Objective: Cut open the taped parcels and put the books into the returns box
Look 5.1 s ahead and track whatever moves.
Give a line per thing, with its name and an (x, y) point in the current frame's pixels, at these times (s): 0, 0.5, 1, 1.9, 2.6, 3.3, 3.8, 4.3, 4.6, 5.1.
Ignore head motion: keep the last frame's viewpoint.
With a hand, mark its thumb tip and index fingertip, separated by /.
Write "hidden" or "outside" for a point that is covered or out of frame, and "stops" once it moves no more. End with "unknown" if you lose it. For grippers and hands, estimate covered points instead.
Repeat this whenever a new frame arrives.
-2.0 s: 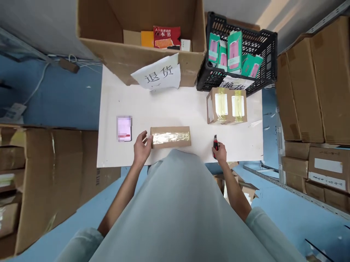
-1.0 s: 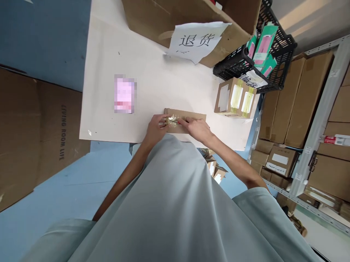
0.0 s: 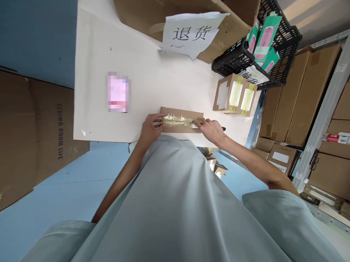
small taped cardboard parcel: (182, 121) (182, 120) (182, 120) (182, 121) (177, 118) (200, 119) stops
red and black utility knife: (205, 124) (214, 122) (211, 124) (211, 125) (199, 122) (217, 117) (198, 129) (196, 128) (193, 129) (196, 139)
left hand: (165, 124)/(165, 115) (169, 123)/(164, 114) (169, 123)/(164, 114) (169, 123)/(164, 113) (156, 121)/(155, 111) (179, 121)/(177, 116) (192, 112)/(188, 109) stops
right hand: (203, 126)/(195, 121) (211, 124)/(206, 121) (212, 125)/(202, 122) (210, 126)/(207, 124) (200, 119)/(196, 121) (217, 117)/(212, 116) (198, 132)/(195, 121) (196, 129)/(189, 127) (194, 132)/(189, 129) (198, 142)/(193, 132)

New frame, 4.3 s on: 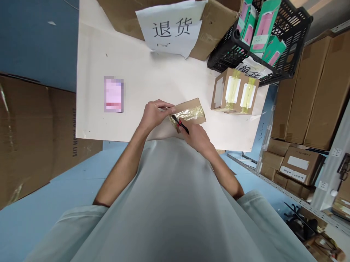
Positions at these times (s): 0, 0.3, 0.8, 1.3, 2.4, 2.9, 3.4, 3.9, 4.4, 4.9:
small taped cardboard parcel: (186, 116) (187, 116) (187, 116) (188, 116) (187, 115) (186, 116) (174, 119) (169, 122) (184, 123) (183, 121)
red and black utility knife: (182, 126) (181, 128) (183, 138) (181, 133) (207, 123) (207, 123) (212, 122) (197, 124) (193, 125) (177, 123)
left hand: (176, 110)/(174, 107) (176, 110)/(173, 107) (177, 110)/(174, 107) (177, 112)/(174, 109) (198, 117)/(201, 115) (197, 118)/(202, 117) (175, 125)/(177, 116) (159, 130)/(150, 116) (168, 128)/(166, 119) (167, 126)/(166, 118)
right hand: (181, 127)/(176, 125) (181, 130)/(177, 127) (184, 141)/(181, 131) (182, 136)/(178, 130) (208, 126)/(208, 115) (209, 128)/(209, 120) (209, 122)/(209, 117) (196, 119)/(195, 119) (194, 127)/(192, 121) (183, 125)/(176, 121)

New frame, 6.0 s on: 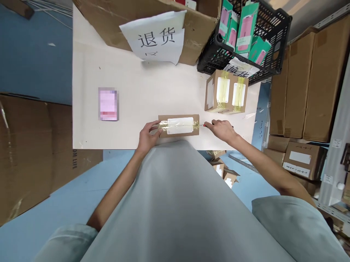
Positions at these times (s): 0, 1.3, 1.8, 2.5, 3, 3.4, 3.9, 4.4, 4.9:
small taped cardboard parcel: (179, 125) (175, 119) (175, 120) (175, 123) (176, 122) (176, 122) (177, 123) (177, 124) (175, 129)
red and black utility knife: (209, 125) (182, 130) (169, 132) (169, 138) (176, 141) (173, 137) (172, 136) (188, 138) (197, 130)
left hand: (163, 129)/(160, 121) (161, 113)/(158, 108) (167, 117)/(163, 113) (167, 118)/(163, 114) (167, 118)/(163, 114) (168, 117)/(163, 114) (169, 118)/(164, 116) (165, 116)/(163, 112) (163, 129)/(162, 115)
right hand: (210, 127)/(206, 124) (181, 131)/(178, 125) (169, 135)/(168, 125) (170, 141)/(169, 139) (174, 140)/(170, 142) (172, 134)/(169, 139) (169, 135)/(167, 140) (185, 140)/(180, 133) (193, 132)/(194, 129)

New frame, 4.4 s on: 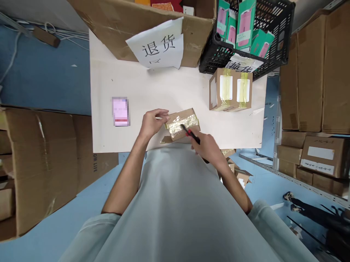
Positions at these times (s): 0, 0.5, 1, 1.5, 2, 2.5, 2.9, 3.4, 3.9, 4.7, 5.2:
small taped cardboard parcel: (182, 124) (181, 129) (181, 128) (180, 124) (180, 127) (183, 129) (180, 127) (161, 119) (171, 122) (180, 127) (179, 124)
red and black utility knife: (193, 136) (202, 129) (201, 129) (200, 130) (194, 129) (198, 147) (217, 130) (214, 134) stops
left hand: (170, 117)/(169, 113) (169, 129)/(168, 117) (166, 128)/(170, 117) (191, 129)/(197, 122) (194, 131)/(202, 125) (192, 132)/(201, 129) (186, 140)/(188, 121) (156, 133)/(151, 114) (163, 135)/(156, 126) (161, 139)/(168, 141) (168, 143)/(169, 143)
right hand: (190, 138)/(185, 132) (198, 131)/(200, 128) (199, 130)/(200, 129) (201, 133)/(201, 122) (198, 134)/(198, 124) (201, 151)/(203, 143) (216, 134)/(221, 126) (194, 127)/(193, 123) (193, 121)/(191, 119) (195, 118)/(192, 115) (195, 108)/(194, 103)

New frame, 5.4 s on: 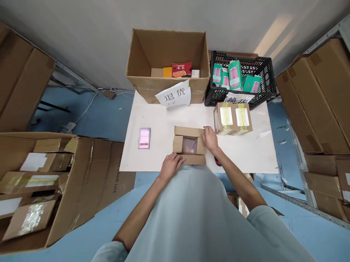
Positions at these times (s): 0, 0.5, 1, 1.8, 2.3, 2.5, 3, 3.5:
small taped cardboard parcel: (189, 146) (190, 145) (188, 148) (189, 142) (190, 142) (189, 141) (192, 144) (192, 139)
white translucent wrapping sheet: (189, 146) (189, 146) (189, 146) (189, 146) (191, 145) (191, 144) (192, 140) (173, 152)
left hand: (184, 160)/(182, 160) (179, 149)/(181, 149) (175, 153)/(177, 148) (180, 152)/(182, 142) (186, 141)/(188, 143) (185, 142)/(187, 143) (178, 140)/(187, 138) (160, 143)/(169, 139)
right hand: (203, 133)/(202, 127) (195, 147)/(198, 144) (210, 148)/(203, 140) (197, 158)/(199, 135) (196, 159)/(199, 135) (196, 159)/(199, 135) (193, 150)/(200, 129) (179, 158)/(176, 147)

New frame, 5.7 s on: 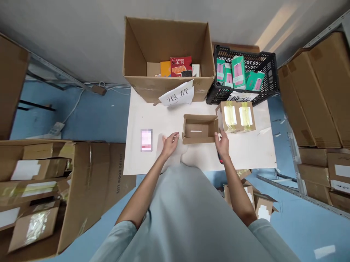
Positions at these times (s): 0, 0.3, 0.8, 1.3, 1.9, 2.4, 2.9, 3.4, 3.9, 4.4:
small peach-colored book: hidden (166, 145) (165, 146) (158, 137) (169, 138) (164, 148) (167, 142) (167, 138) (166, 134) (167, 135)
left hand: (177, 136)/(179, 133) (166, 148)/(165, 147) (167, 150)/(160, 147) (157, 141)/(155, 144) (157, 147)/(160, 145) (159, 150)/(162, 150) (150, 144)/(159, 131) (155, 140)/(157, 135) (163, 139)/(157, 140) (151, 138)/(155, 128)
right hand: (216, 132)/(216, 130) (196, 150)/(191, 149) (182, 163)/(179, 160) (164, 153)/(165, 147) (169, 147)/(168, 140) (175, 149)/(171, 141) (173, 149)/(172, 145) (179, 145)/(178, 140) (163, 149)/(166, 140) (175, 142)/(176, 138)

